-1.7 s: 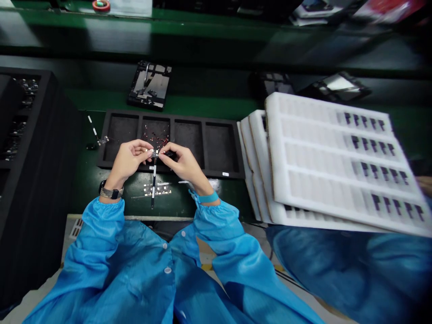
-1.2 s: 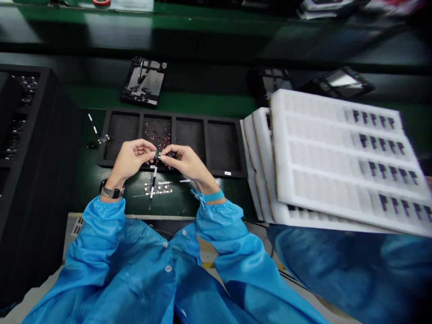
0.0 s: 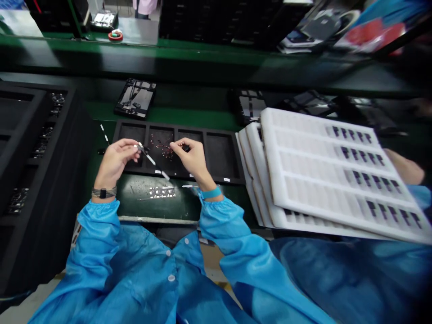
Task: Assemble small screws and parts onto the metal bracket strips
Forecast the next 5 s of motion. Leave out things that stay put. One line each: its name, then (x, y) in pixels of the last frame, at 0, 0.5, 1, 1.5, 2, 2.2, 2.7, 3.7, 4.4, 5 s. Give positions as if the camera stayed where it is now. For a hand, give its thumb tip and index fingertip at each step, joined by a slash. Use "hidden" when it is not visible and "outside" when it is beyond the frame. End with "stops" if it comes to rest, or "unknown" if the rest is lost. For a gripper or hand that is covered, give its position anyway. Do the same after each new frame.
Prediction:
black flex cable strip with white labels: (153, 162) (131, 130) (139, 126) (156, 140) (155, 140) (155, 140) (155, 140) (153, 140) (186, 74) (181, 103)
left hand: (139, 148)/(138, 144) (110, 132)/(105, 126) (125, 138)/(121, 129) (152, 148)/(147, 144) (152, 148)/(146, 146) (153, 148)/(146, 146) (156, 153)/(148, 149) (155, 151)/(147, 142) (203, 88)/(205, 92) (199, 108)/(201, 109)
right hand: (167, 143)/(169, 150) (152, 147)/(152, 148) (159, 147)/(160, 149) (158, 150)/(158, 154) (155, 148)/(157, 151) (156, 147)/(157, 151) (158, 154)/(158, 157) (158, 153)/(158, 154) (227, 126)/(221, 130) (229, 127)/(227, 133)

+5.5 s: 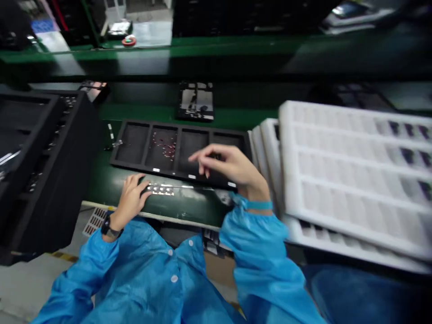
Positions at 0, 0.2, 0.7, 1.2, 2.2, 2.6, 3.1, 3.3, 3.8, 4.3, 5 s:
black flex cable strip with white labels: hidden (183, 192) (180, 191) (164, 163) (164, 174) (163, 178) (159, 182) (159, 183) (159, 184) (160, 181) (138, 136)
left hand: (151, 191)/(153, 185) (154, 193)/(153, 188) (154, 196)/(155, 195) (144, 179)/(143, 178) (166, 153)/(166, 151) (166, 154)/(169, 153) (167, 161)/(169, 158) (167, 162)/(168, 160) (168, 163)/(166, 161) (166, 159)/(163, 157) (121, 130)/(118, 127)
right hand: (197, 163)/(198, 168) (171, 203)/(169, 208) (168, 208)/(160, 213) (167, 192)/(168, 192) (170, 154)/(170, 157) (166, 155)/(169, 161) (165, 161)/(169, 166) (165, 162)/(169, 167) (165, 163)/(168, 166) (162, 159)/(166, 161) (164, 146)/(161, 146)

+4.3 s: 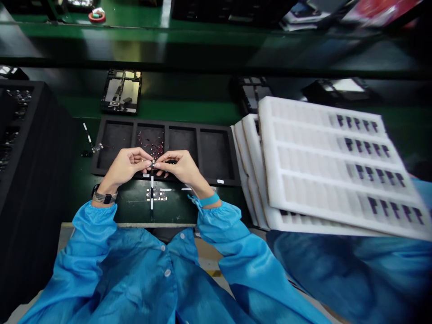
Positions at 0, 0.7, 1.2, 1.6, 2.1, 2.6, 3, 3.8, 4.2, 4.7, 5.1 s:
black flex cable strip with white labels: (152, 190) (124, 138) (123, 124) (121, 121) (143, 139) (145, 138) (143, 139) (138, 101) (207, 76) (187, 93) (187, 93)
left hand: (156, 165)/(151, 162) (98, 134)/(93, 131) (98, 137)/(93, 127) (106, 139)/(101, 130) (141, 151)/(136, 146) (144, 152)/(137, 149) (145, 153)/(139, 148) (181, 129)/(180, 120) (214, 95)/(220, 98) (173, 124)/(172, 125) (147, 197)/(149, 188)
right hand: (152, 165)/(155, 166) (149, 146)/(146, 146) (147, 134)/(147, 136) (147, 144)/(149, 144) (143, 156)/(143, 161) (145, 156)/(145, 161) (143, 157)/(144, 159) (174, 143)/(170, 138) (217, 120)/(212, 125) (212, 124)/(211, 128) (166, 201)/(161, 204)

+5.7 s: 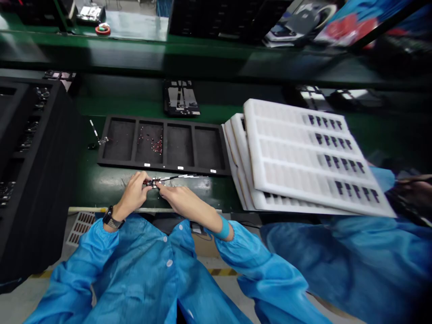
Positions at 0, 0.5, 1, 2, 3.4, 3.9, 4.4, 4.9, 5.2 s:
black flex cable strip with white labels: (169, 179) (169, 175) (141, 177) (153, 181) (151, 186) (151, 177) (135, 119) (134, 120) (137, 133)
left hand: (147, 186)/(150, 184) (146, 178)/(147, 173) (128, 153)/(132, 148) (158, 157)/(155, 156) (157, 161)/(155, 160) (148, 152)/(145, 151) (110, 132)/(107, 123) (113, 131)/(110, 128) (127, 136)/(124, 131)
right hand: (167, 196)/(156, 191) (162, 191)/(156, 192) (160, 150)/(160, 154) (156, 158)/(156, 163) (155, 163)/(157, 167) (156, 145)/(153, 152) (144, 131)/(143, 131) (149, 130)/(150, 132) (149, 141)/(150, 145)

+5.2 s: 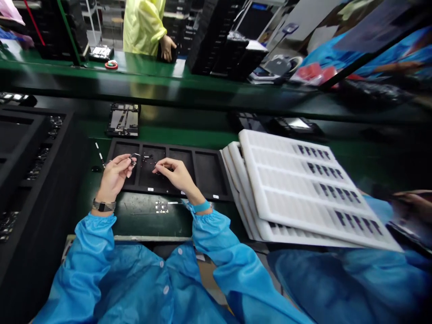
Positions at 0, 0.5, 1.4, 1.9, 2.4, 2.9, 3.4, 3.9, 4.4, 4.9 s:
black flex cable strip with white labels: (141, 157) (152, 160) (151, 161) (154, 161) (145, 117) (224, 113) (188, 119) stops
left hand: (133, 161)/(130, 156) (151, 170)/(145, 167) (153, 172)/(145, 169) (153, 172)/(145, 170) (168, 124)/(172, 115) (230, 125)/(228, 129) (207, 130)/(204, 129) (154, 211)/(156, 202) (157, 207)/(156, 207) unknown
right hand: (154, 167)/(155, 170) (151, 176)/(150, 180) (150, 175)/(151, 179) (151, 177)/(150, 178) (194, 157)/(191, 155) (237, 144)/(230, 149) (222, 147)/(221, 151) (180, 202)/(177, 204) (170, 225)/(161, 219) (176, 186)/(172, 187)

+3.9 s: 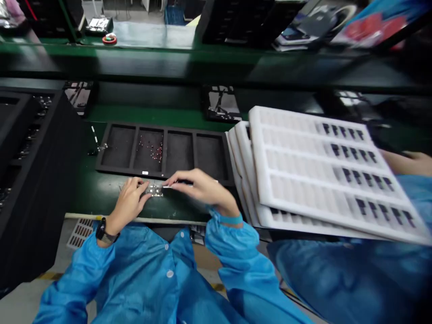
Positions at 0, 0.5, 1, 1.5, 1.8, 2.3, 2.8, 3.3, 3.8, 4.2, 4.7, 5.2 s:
black flex cable strip with white labels: hidden (170, 186) (164, 181) (156, 174) (159, 174) (158, 176) (156, 178) (155, 179) (154, 179) stops
right hand: (170, 184)/(168, 186) (163, 207)/(154, 202) (164, 167)/(161, 168) (164, 144)/(165, 146) (162, 150)/(161, 153) (158, 156)/(158, 159) (158, 158)/(157, 160) (159, 157)/(159, 161) (157, 157)/(158, 161) (156, 158)/(159, 162) stops

